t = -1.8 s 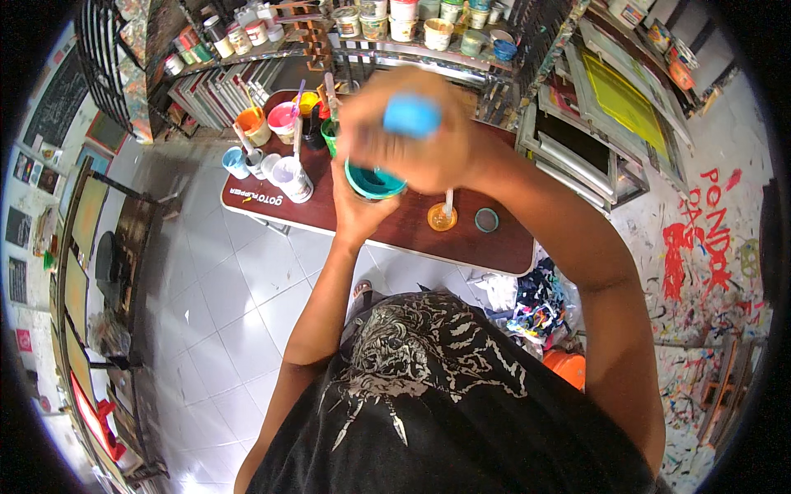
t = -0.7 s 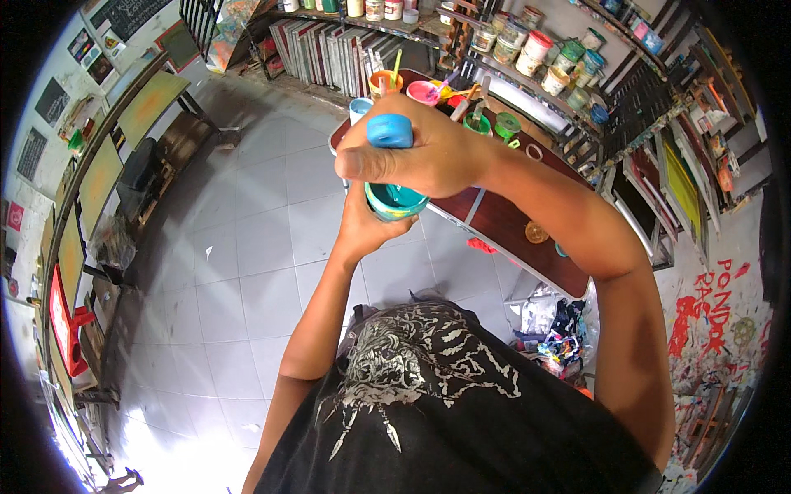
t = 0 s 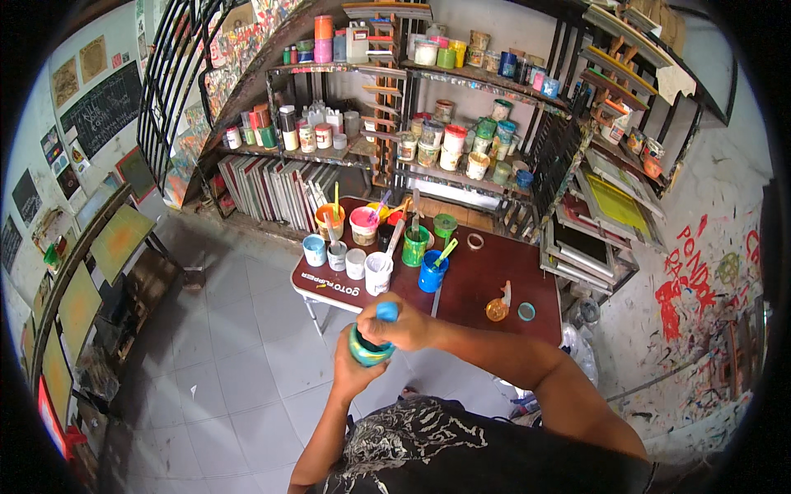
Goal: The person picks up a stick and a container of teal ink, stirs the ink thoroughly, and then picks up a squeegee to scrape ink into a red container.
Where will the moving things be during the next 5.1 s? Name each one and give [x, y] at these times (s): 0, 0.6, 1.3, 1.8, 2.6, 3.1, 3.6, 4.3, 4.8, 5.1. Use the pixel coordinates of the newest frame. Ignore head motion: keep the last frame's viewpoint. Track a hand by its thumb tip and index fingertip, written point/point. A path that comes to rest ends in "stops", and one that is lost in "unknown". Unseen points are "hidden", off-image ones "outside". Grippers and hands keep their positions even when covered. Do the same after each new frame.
teal ink container: [370, 347] [407, 340] [449, 316] [438, 339] [414, 331] [411, 334] [399, 331] [396, 335] [377, 329] [356, 331]
blue stirring stick: [383, 322] [443, 284] [500, 273] [482, 315] [453, 299] [442, 308] [420, 289] [409, 309] [378, 310] [347, 284]
left hand: [389, 362]/[362, 327] [421, 358]/[398, 323] [454, 337]/[454, 296] [431, 359]/[447, 323] [411, 355]/[420, 314] [400, 356]/[417, 313] [390, 355]/[406, 312] [387, 356]/[400, 316] [372, 353]/[378, 305] [359, 354]/[353, 307]
right hand: [361, 328]/[382, 341] [439, 264]/[439, 286] [491, 252]/[482, 264] [480, 295]/[469, 305] [431, 292]/[430, 296] [421, 312]/[425, 314] [417, 277]/[423, 294] [400, 315]/[407, 314] [385, 303]/[404, 316] [372, 259]/[380, 287]

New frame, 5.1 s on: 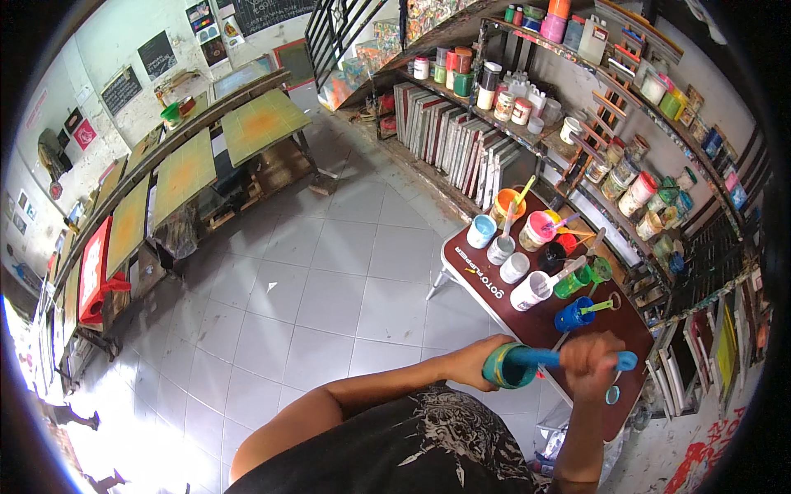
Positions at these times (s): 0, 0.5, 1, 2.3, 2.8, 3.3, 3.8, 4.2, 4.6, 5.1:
teal ink container: [508, 366] [510, 366] [513, 367] [518, 374] [520, 377] [523, 381] [522, 376] [519, 367] [525, 375] [527, 370]
blue stirring stick: [566, 358] [573, 373] [571, 377] [596, 376] [591, 384] [591, 390] [595, 385] [563, 385] [592, 374] [582, 374]
right hand: [614, 363]/[587, 374] [612, 371]/[587, 381] [581, 379]/[570, 384] [604, 369]/[595, 376] [581, 373]/[572, 371] [589, 387]/[581, 385] [611, 382]/[596, 388] [545, 398]/[547, 393] [609, 377]/[593, 386] [588, 368]/[574, 372]

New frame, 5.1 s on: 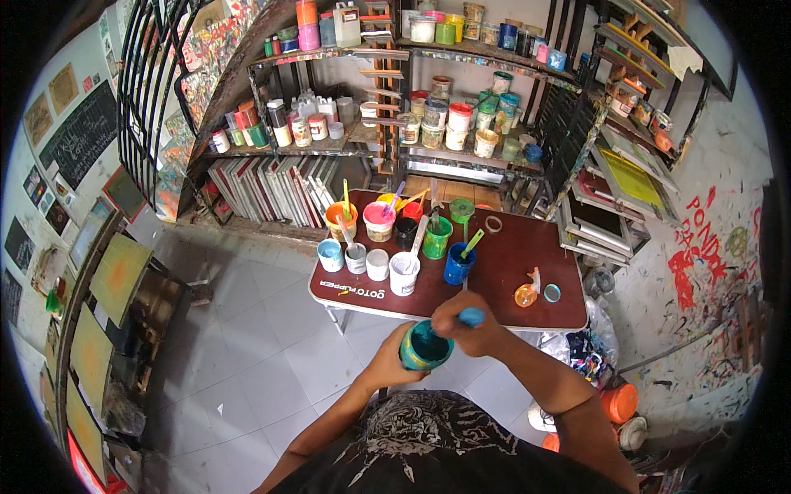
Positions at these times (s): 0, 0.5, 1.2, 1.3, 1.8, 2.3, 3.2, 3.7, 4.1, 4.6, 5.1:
teal ink container: [425, 347] [427, 349] [502, 327] [511, 320] [511, 299] [499, 288] [488, 293] stops
blue stirring stick: [451, 329] [471, 322] [555, 309] [560, 303] [541, 297] [525, 289] [505, 301] stops
left hand: [427, 375]/[420, 324] [429, 376]/[425, 334] [481, 357]/[483, 324] [489, 351]/[491, 321] [492, 331]/[492, 308] [482, 317]/[479, 299] [467, 317]/[468, 290] [451, 330]/[449, 313] [394, 356]/[392, 355] [350, 418]/[344, 425] [254, 394]/[255, 404]
right hand: [436, 327]/[441, 332] [485, 317]/[474, 332] [519, 336]/[520, 332] [522, 335]/[526, 322] [538, 344]/[547, 328] [540, 410]/[548, 405] [520, 424]/[525, 426] [513, 435]/[520, 431] [509, 412]/[508, 408] [458, 403]/[463, 403] [343, 389]/[348, 391]

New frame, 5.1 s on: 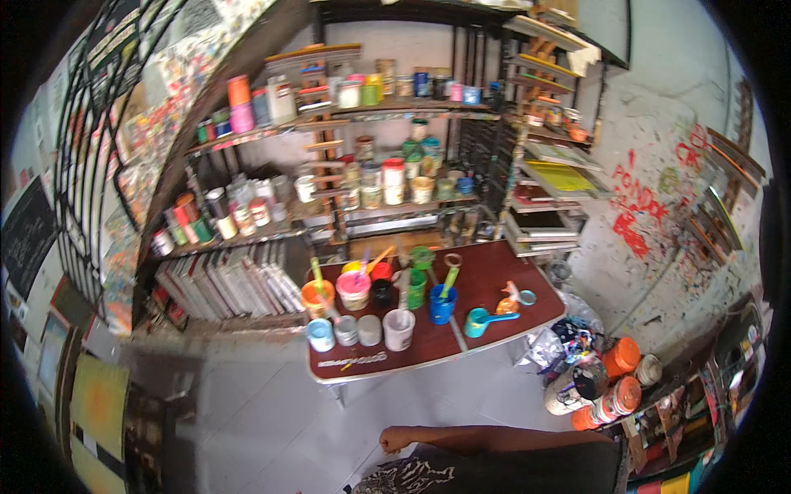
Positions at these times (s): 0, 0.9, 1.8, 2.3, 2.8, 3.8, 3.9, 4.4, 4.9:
metal squeegee with yellow blade: hidden hidden hidden hidden hidden [343, 143] [343, 145] [238, 232] [169, 315]
left hand: [297, 493]/outside [282, 469]/[283, 472] [216, 428]/[216, 429] [207, 418]/[209, 418] [218, 426]/[221, 433] [212, 421]/[216, 427] [210, 412]/[214, 417] [183, 373]/[187, 377] [155, 323]/[166, 324]
right hand: [386, 453]/[390, 453] [251, 412]/[254, 412] [232, 300]/[237, 301] [310, 166]/[310, 172] [313, 168]/[314, 172] [339, 153]/[342, 153] [346, 152]/[348, 152] [247, 235]/[250, 232] [175, 314]/[178, 315]

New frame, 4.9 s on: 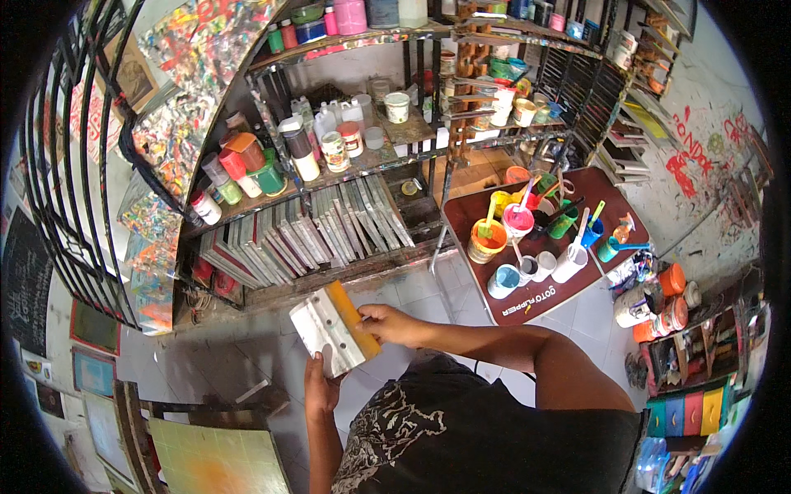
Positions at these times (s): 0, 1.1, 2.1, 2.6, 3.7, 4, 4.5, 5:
metal squeegee with yellow blade: [335, 329] [366, 231] [255, 351] [167, 405] [105, 418] [109, 424] [112, 427] [80, 391]
left hand: [316, 353]/[324, 342] [359, 253]/[349, 243] [261, 357]/[258, 356] [170, 405]/[172, 407] [105, 420]/[108, 420] [109, 425]/[111, 424] [111, 428]/[113, 427] [85, 393]/[85, 388]
right hand: [355, 326]/[351, 323] [394, 211]/[390, 221] [251, 288]/[255, 302] [231, 331]/[239, 335] [176, 296]/[181, 298] [168, 300]/[172, 302] [161, 310]/[166, 310] [133, 318]/[133, 320]

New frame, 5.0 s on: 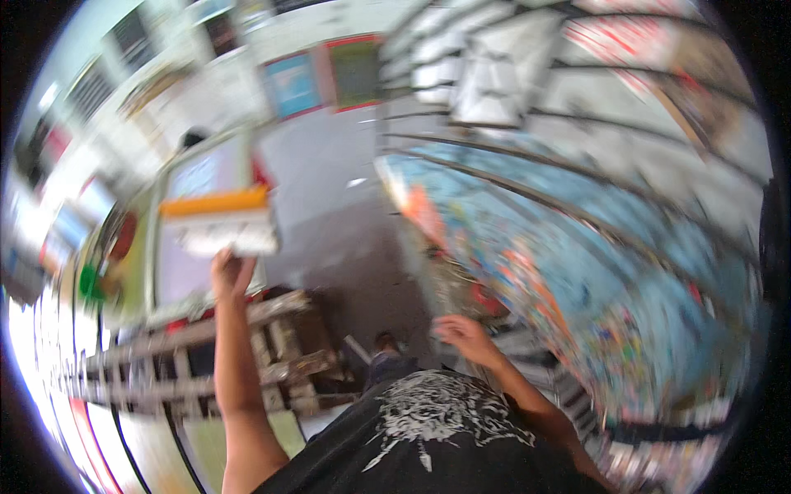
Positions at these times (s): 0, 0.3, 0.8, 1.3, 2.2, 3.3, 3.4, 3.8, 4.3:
metal squeegee with yellow blade: [220, 224] [447, 358] outside outside hidden hidden hidden hidden hidden
left hand: [223, 249]/[235, 228] [440, 377]/[452, 325] outside/[585, 482] outside unknown
right hand: [444, 331]/[438, 321] [511, 446]/[538, 404] outside outside outside outside outside outside outside

